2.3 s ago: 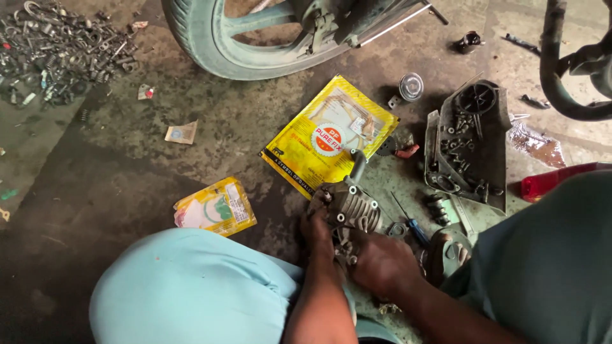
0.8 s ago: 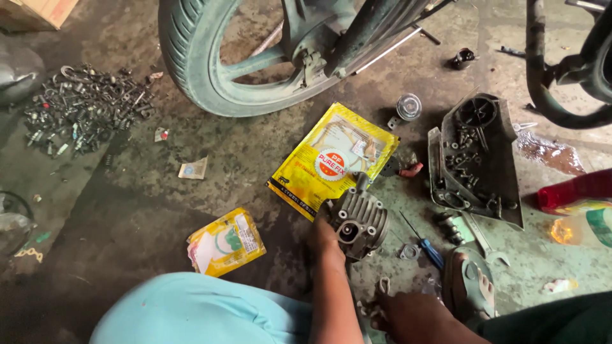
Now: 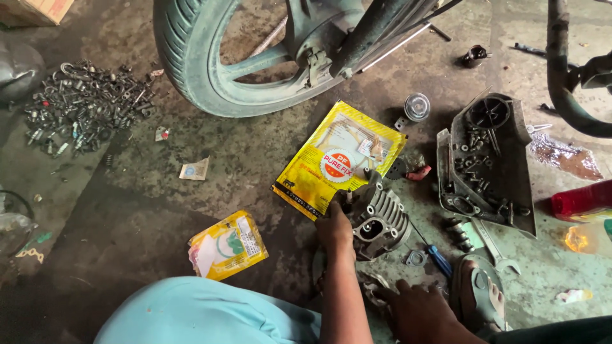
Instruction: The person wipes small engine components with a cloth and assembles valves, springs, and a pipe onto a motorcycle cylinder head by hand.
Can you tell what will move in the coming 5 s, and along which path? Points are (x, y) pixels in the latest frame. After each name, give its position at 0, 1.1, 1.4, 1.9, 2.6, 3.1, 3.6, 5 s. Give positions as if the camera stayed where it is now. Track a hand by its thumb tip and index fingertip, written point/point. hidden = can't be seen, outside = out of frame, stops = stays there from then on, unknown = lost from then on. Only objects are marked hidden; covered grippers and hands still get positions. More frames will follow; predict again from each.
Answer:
finned metal cylinder head with pipe: (375, 220) (345, 187) (341, 192) (357, 200) (366, 202) (366, 202) (366, 202) (363, 186)
striped cloth rag: (377, 291) (415, 277) (412, 260) (417, 262) (437, 288) (431, 288) (427, 291) (474, 192)
T-handle socket wrench: hidden hidden hidden hidden hidden (407, 228) (436, 231) (401, 194)
left hand: (333, 201)/(334, 208) (318, 206)/(323, 191) (321, 212)/(326, 200) (358, 226)/(353, 236) (392, 222)/(397, 230) (385, 212)/(387, 215) (375, 251)/(370, 254) (368, 204)/(364, 157)
right hand: (389, 314)/(383, 292) (355, 219)/(345, 209) (344, 220)/(338, 205) (380, 287)/(380, 279) (420, 241)/(412, 220) (405, 255)/(409, 262) (420, 243)/(414, 248) (399, 201)/(394, 210)

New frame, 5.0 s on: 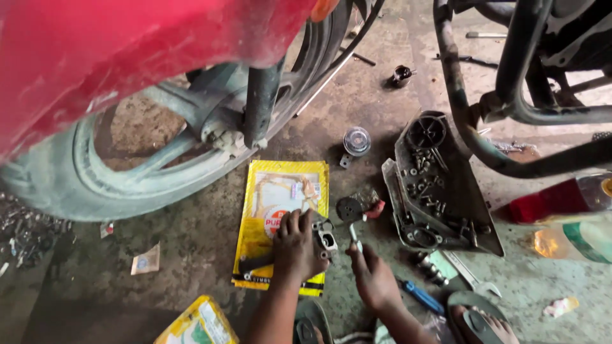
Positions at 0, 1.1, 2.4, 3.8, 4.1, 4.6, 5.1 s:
T-handle socket wrench: (356, 239) (357, 237) (373, 241) (353, 252) (374, 236) (378, 236) (370, 245)
right hand: (353, 251)/(354, 257) (354, 249)/(354, 254) (358, 251)/(351, 261) (350, 261)/(352, 264) (362, 246)/(364, 253) (365, 249)/(364, 255) (351, 256)/(355, 259)

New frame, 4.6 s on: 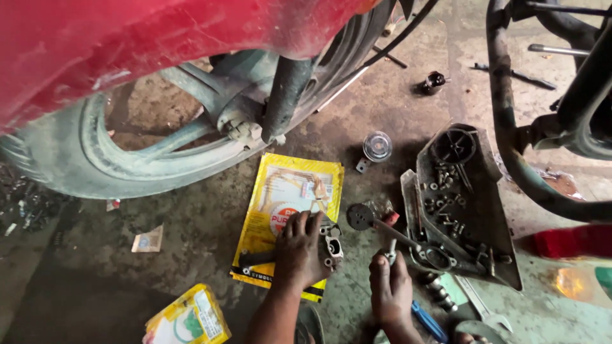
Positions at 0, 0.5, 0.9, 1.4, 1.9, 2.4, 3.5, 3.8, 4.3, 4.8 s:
T-handle socket wrench: (391, 252) (381, 260) (396, 248) (387, 248) (372, 255) (350, 261) (393, 247) (406, 236) (395, 244) (384, 244)
left hand: (335, 266)/(319, 213) (334, 266)/(320, 212) (334, 263)/(318, 212) (333, 263)/(318, 211) (333, 263)/(317, 212) (333, 264)/(316, 212) (327, 269)/(319, 214) (325, 267)/(318, 213) (324, 261)/(318, 212) (326, 262)/(320, 214)
right hand: (375, 264)/(373, 269) (360, 270)/(362, 272) (378, 260)/(378, 266) (368, 259)/(371, 261) (354, 267)/(360, 271) (348, 268)/(359, 266) (362, 242)/(368, 237) (365, 235)/(367, 232) (359, 242)/(363, 236) (355, 247)/(361, 237)

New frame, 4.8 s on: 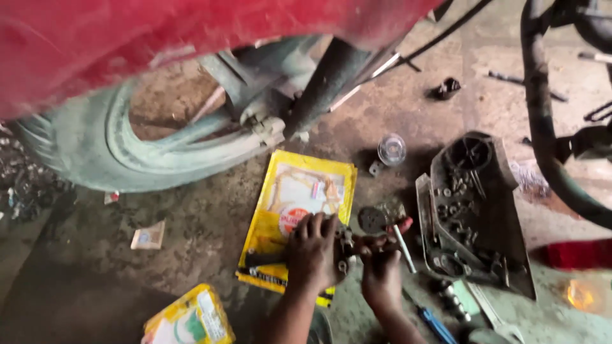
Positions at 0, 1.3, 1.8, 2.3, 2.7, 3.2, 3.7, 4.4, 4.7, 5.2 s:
finned metal cylinder head with pipe: (328, 248) (329, 247) (332, 245) (332, 243) (332, 243) (331, 242) (330, 244) (332, 248) (343, 247) (342, 244)
T-handle socket wrench: (400, 247) (370, 268) (378, 264) (381, 261) (366, 263) (377, 255) (356, 258) (371, 255) (381, 267) (408, 299)
left hand: (340, 262)/(336, 212) (340, 269)/(335, 213) (348, 271)/(335, 213) (343, 272)/(334, 212) (346, 268)/(335, 211) (349, 265)/(335, 211) (346, 270)/(334, 211) (353, 267)/(339, 213) (350, 266)/(347, 213) (365, 263)/(365, 239)
right hand: (369, 248)/(376, 238) (368, 278)/(374, 265) (370, 279)/(368, 281) (367, 273)/(373, 276) (364, 270)/(372, 273) (367, 269)/(376, 268) (357, 274)/(366, 271) (367, 282)/(373, 276) (398, 308)/(399, 289) outside/(450, 338)

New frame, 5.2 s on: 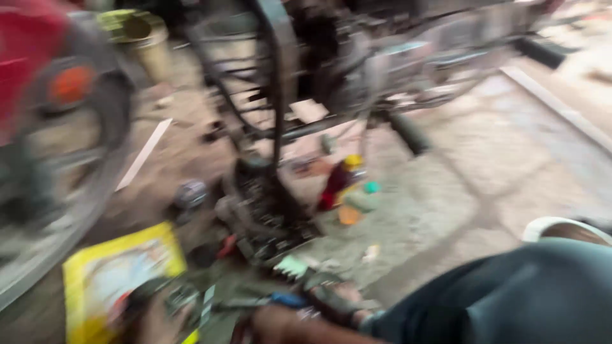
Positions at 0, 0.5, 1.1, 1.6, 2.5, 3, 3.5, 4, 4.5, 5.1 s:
finned metal cylinder head with pipe: (163, 308) outside outside outside (124, 324) (137, 319) (118, 329) (118, 325) (72, 340) (110, 331)
striped cloth rag: hidden (202, 309) (230, 324) (241, 330) outside stops
T-handle socket wrench: (210, 306) hidden hidden (173, 322) stops
small steel camshaft: (287, 274) (287, 274) (287, 274) (287, 274) (282, 274) (275, 283) (252, 286) (224, 289) (192, 293) (216, 252)
left hand: (200, 306)/(191, 288) (192, 295)/(175, 290) (208, 300)/(227, 289) (216, 306)/(233, 304) (161, 313)/(118, 330) (162, 294)/(119, 333) (172, 308)/(108, 311) outside/(151, 303) outside/(96, 316) (176, 316)/(167, 289)
right hand: (263, 312)/(258, 308) (207, 290)/(180, 289) (226, 307)/(227, 276) (225, 314)/(239, 326) (271, 277)/(282, 267) (268, 291)/(268, 285) (266, 342)/(262, 337) outside (179, 310)/(175, 302) (197, 268)/(198, 258)

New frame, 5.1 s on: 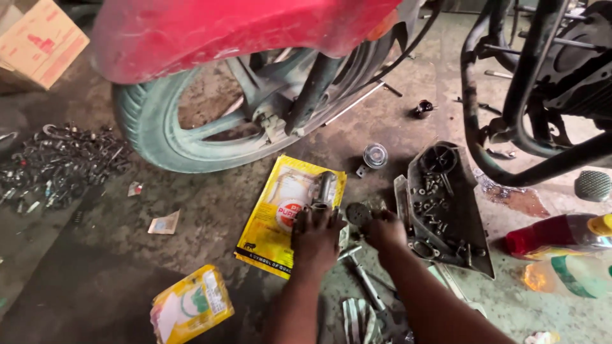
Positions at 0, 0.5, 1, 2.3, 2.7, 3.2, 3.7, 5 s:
finned metal cylinder head with pipe: (320, 226) (321, 221) (310, 222) stops
small steel camshaft: (379, 216) (358, 227) (325, 219) (308, 210) stops
left hand: (337, 244)/(343, 220) (344, 235)/(292, 206) (310, 219)/(291, 199) (299, 197)/(292, 196) (298, 197)/(293, 195) (298, 197)/(293, 196) (289, 195)/(289, 196) (294, 198)/(291, 197)
right hand: (368, 219)/(370, 212) (358, 233)/(361, 226) (328, 225)/(330, 216) (308, 220)/(307, 212) (309, 222)/(307, 213) (308, 219)/(310, 214) (323, 213)/(322, 202) (311, 224)/(307, 217)

